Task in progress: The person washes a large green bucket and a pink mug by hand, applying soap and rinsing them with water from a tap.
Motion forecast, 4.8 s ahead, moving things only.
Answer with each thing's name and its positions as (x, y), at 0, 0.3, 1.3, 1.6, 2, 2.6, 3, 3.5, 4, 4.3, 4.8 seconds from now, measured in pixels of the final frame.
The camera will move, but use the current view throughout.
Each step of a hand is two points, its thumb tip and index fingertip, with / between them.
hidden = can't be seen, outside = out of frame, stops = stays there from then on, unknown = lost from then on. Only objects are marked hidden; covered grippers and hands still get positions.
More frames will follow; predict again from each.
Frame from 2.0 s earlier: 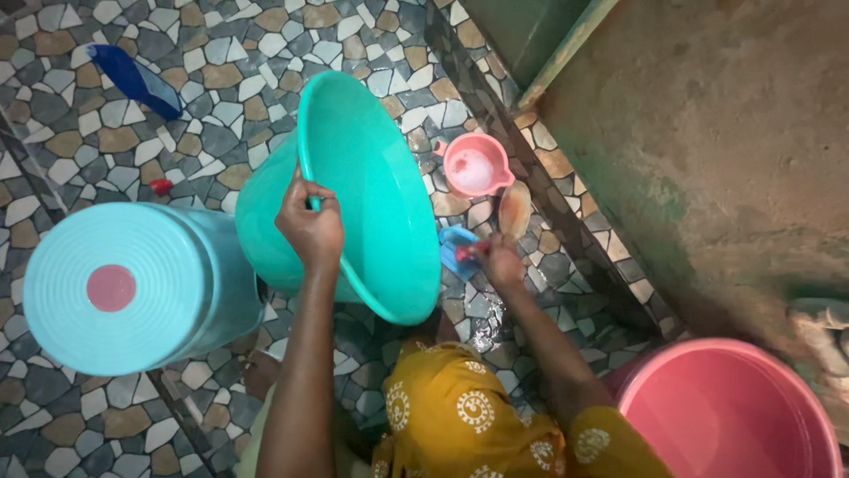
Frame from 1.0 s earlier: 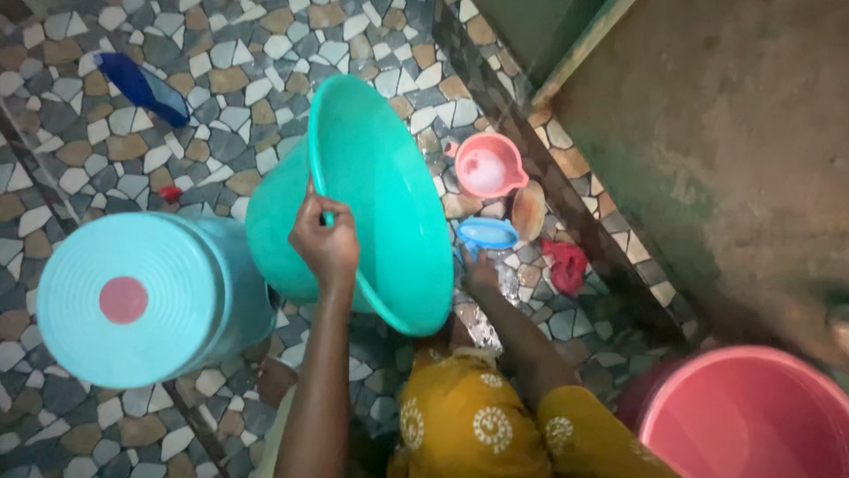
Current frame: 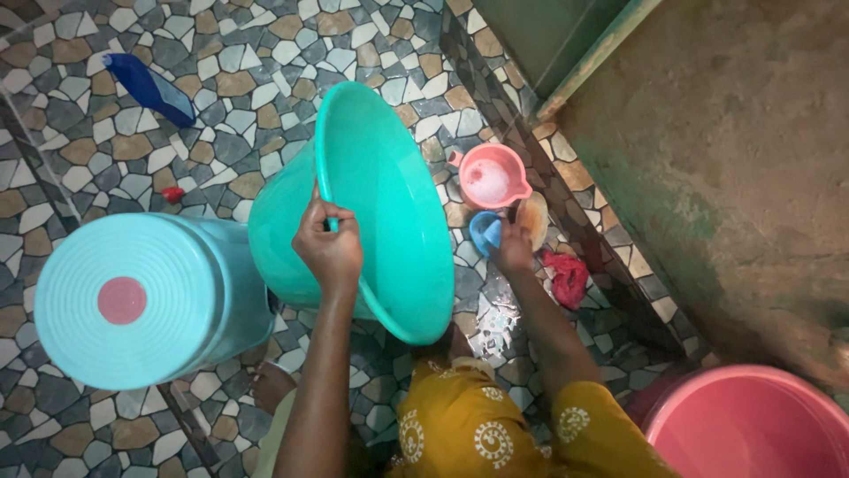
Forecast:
large green plastic bucket: (358, 215) (360, 213) (352, 209) (351, 212) (351, 211) (341, 217) (338, 227) (333, 227) (338, 250) (344, 256) (320, 255)
red scrubbing cloth: (566, 278) (566, 278) (481, 222) (483, 226) (489, 230) (486, 231) (479, 220) (482, 174) (428, 178) (408, 206) (345, 244)
left hand: (344, 215)/(345, 221) (345, 216)/(346, 216) (340, 209)/(340, 213) (341, 209)/(340, 210) (341, 208)/(340, 214) (340, 209)/(339, 213) (338, 210)/(337, 212) (346, 209)/(345, 212) (335, 201)/(309, 182) (313, 210)/(296, 207) (259, 217)/(227, 191)
right hand: (484, 244)/(501, 213) (479, 242)/(505, 202) (477, 234)/(478, 218) (479, 240)/(474, 225) (478, 246)/(470, 231) (485, 240)/(475, 225) (487, 223)/(481, 223) (477, 179)/(480, 174) (435, 178)/(433, 171) (410, 196)/(396, 182) (349, 231)/(337, 219)

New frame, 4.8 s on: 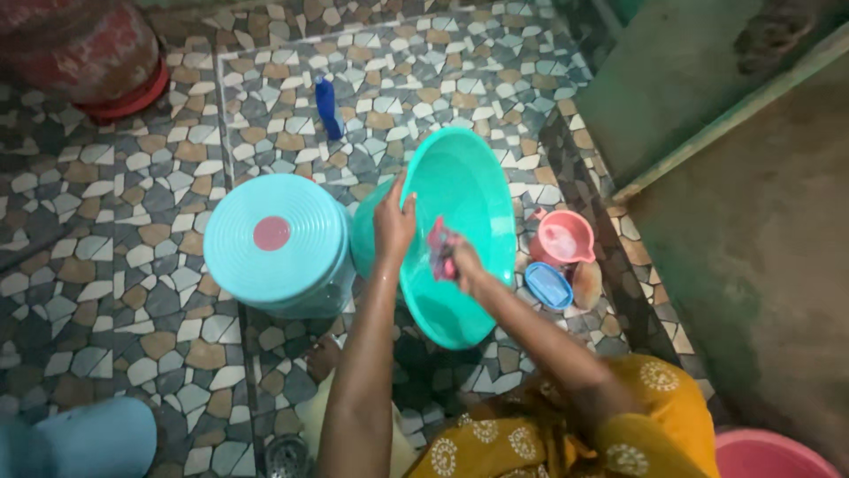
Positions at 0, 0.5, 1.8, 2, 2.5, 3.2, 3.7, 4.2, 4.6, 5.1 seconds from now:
large green plastic bucket: (442, 239) (441, 233) (438, 258) (436, 253) (439, 252) (437, 248) (434, 248) (427, 247) (430, 253) (439, 247)
red scrubbing cloth: (442, 250) (405, 301) (450, 155) (471, 144) (488, 151) (426, 165) (416, 155) (421, 155) (463, 143) (477, 144)
left hand: (413, 194)/(403, 168) (410, 200)/(392, 169) (396, 229)/(406, 194) (396, 224)/(403, 191) (397, 228)/(404, 192) (408, 220)/(417, 184) (385, 220)/(393, 188) (386, 216)/(397, 187) (391, 222)/(398, 191) (401, 217)/(411, 181)
right hand: (447, 241)/(440, 230) (404, 269)/(398, 260) (462, 149)/(459, 160) (481, 136)/(470, 151) (499, 135)/(484, 148) (436, 163)/(438, 171) (422, 155)/(427, 160) (433, 151)/(432, 158) (467, 143)/(461, 146) (490, 137)/(486, 141)

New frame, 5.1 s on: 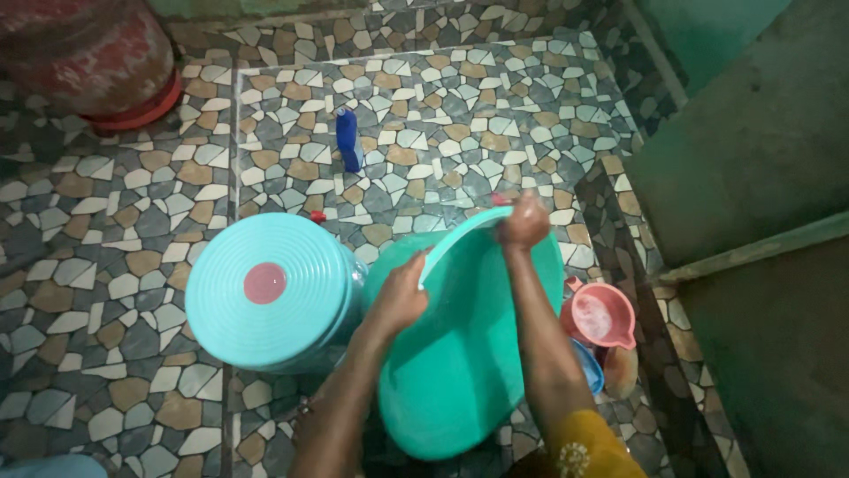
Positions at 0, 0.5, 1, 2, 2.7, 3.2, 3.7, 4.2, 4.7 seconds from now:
red scrubbing cloth: (507, 200) (513, 191) (487, 182) (476, 203) (410, 239) (431, 215) (459, 209) (443, 201) (395, 235)
left hand: (418, 287)/(433, 247) (415, 286)/(423, 251) (413, 282)/(422, 247) (416, 282)/(425, 246) (407, 281)/(415, 259) (407, 280)/(413, 254) (410, 282)/(414, 253) (403, 279)/(403, 255) (405, 278)/(407, 241)
right hand: (522, 195)/(517, 198) (523, 188)/(517, 192) (502, 189)/(505, 171) (479, 191)/(476, 206) (426, 228)/(429, 227) (450, 215)/(448, 220) (481, 199)/(472, 201) (460, 199)/(450, 207) (430, 232)/(427, 233)

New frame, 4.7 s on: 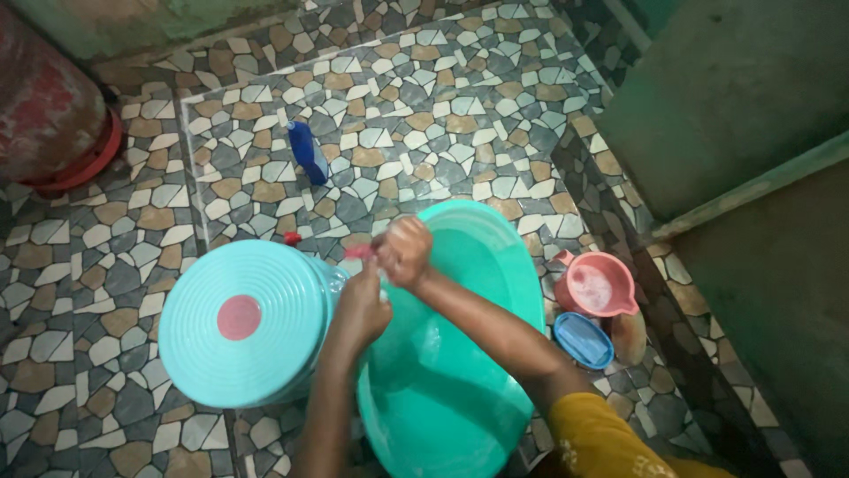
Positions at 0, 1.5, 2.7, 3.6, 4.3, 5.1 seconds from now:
large green plastic bucket: (447, 337) (442, 312) (440, 313) (443, 315) (442, 324) (438, 333)
red scrubbing cloth: (363, 251) (480, 176) (520, 195) (382, 221) (418, 192) (493, 188)
left hand: (379, 293)/(374, 255) (390, 294)/(395, 252) (384, 293)/(385, 250) (377, 290)/(378, 251) (395, 290)/(391, 257) (388, 303)/(382, 259)
right hand: (397, 240)/(396, 241) (496, 172)/(489, 183) (537, 196)/(521, 197) (432, 203)/(437, 214) (436, 192)/(430, 192) (503, 198)/(500, 190)

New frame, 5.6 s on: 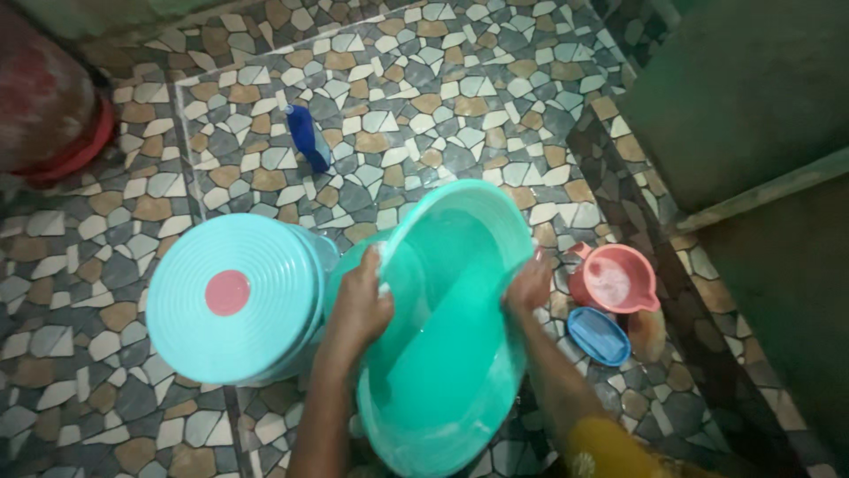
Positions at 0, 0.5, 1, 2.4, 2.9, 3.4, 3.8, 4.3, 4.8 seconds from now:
large green plastic bucket: (436, 323) (449, 319) (447, 324) (453, 311) (442, 322) (437, 314) stops
red scrubbing cloth: (537, 256) (521, 203) (433, 384) (402, 378) (426, 253) (431, 236) (475, 332) (491, 276) (459, 350)
left hand: (384, 283)/(380, 240) (389, 283)/(386, 241) (410, 276)/(414, 242) (398, 266)/(398, 247) (416, 268)/(403, 247) (406, 264)/(399, 236) (397, 270)/(398, 236) (393, 271)/(401, 233) (399, 268)/(406, 229)
right hand: (536, 251)/(535, 242) (503, 239)/(511, 209) (442, 390)/(429, 376) (412, 379)/(403, 383) (425, 277)/(395, 277) (409, 264)/(412, 264) (454, 363)/(456, 351) (489, 310)/(479, 302) (462, 356)/(449, 345)

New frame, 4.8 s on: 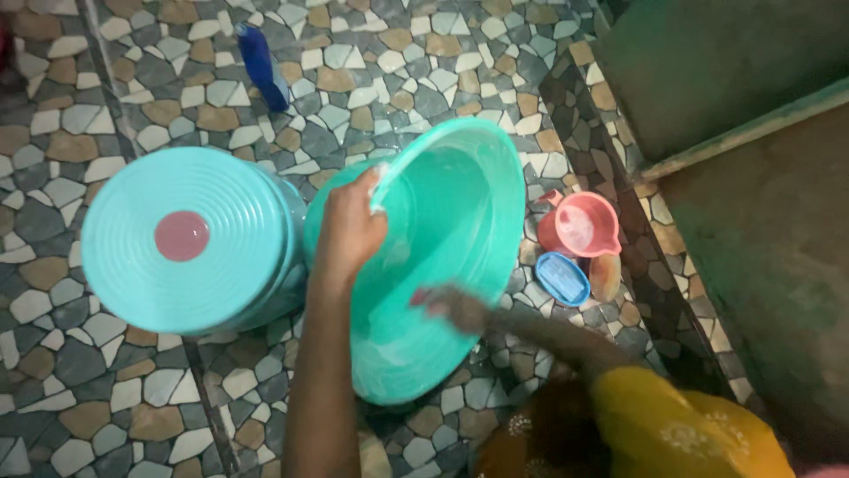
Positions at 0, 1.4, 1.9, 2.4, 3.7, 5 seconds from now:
large green plastic bucket: (419, 255) (423, 274) (430, 268) (419, 250) (454, 264) (465, 267)
red scrubbing cloth: (426, 299) (430, 182) (435, 174) (394, 310) (461, 240) (416, 229)
left hand: (374, 209)/(383, 165) (395, 218)/(382, 187) (378, 216)/(369, 185) (325, 226)/(324, 184) (330, 256)/(308, 230) (341, 239)/(324, 205)
right hand: (429, 304)/(415, 294) (404, 193)/(402, 188) (458, 191)/(442, 182) (402, 311)/(388, 304) (432, 230)/(435, 217) (389, 246)/(399, 210)

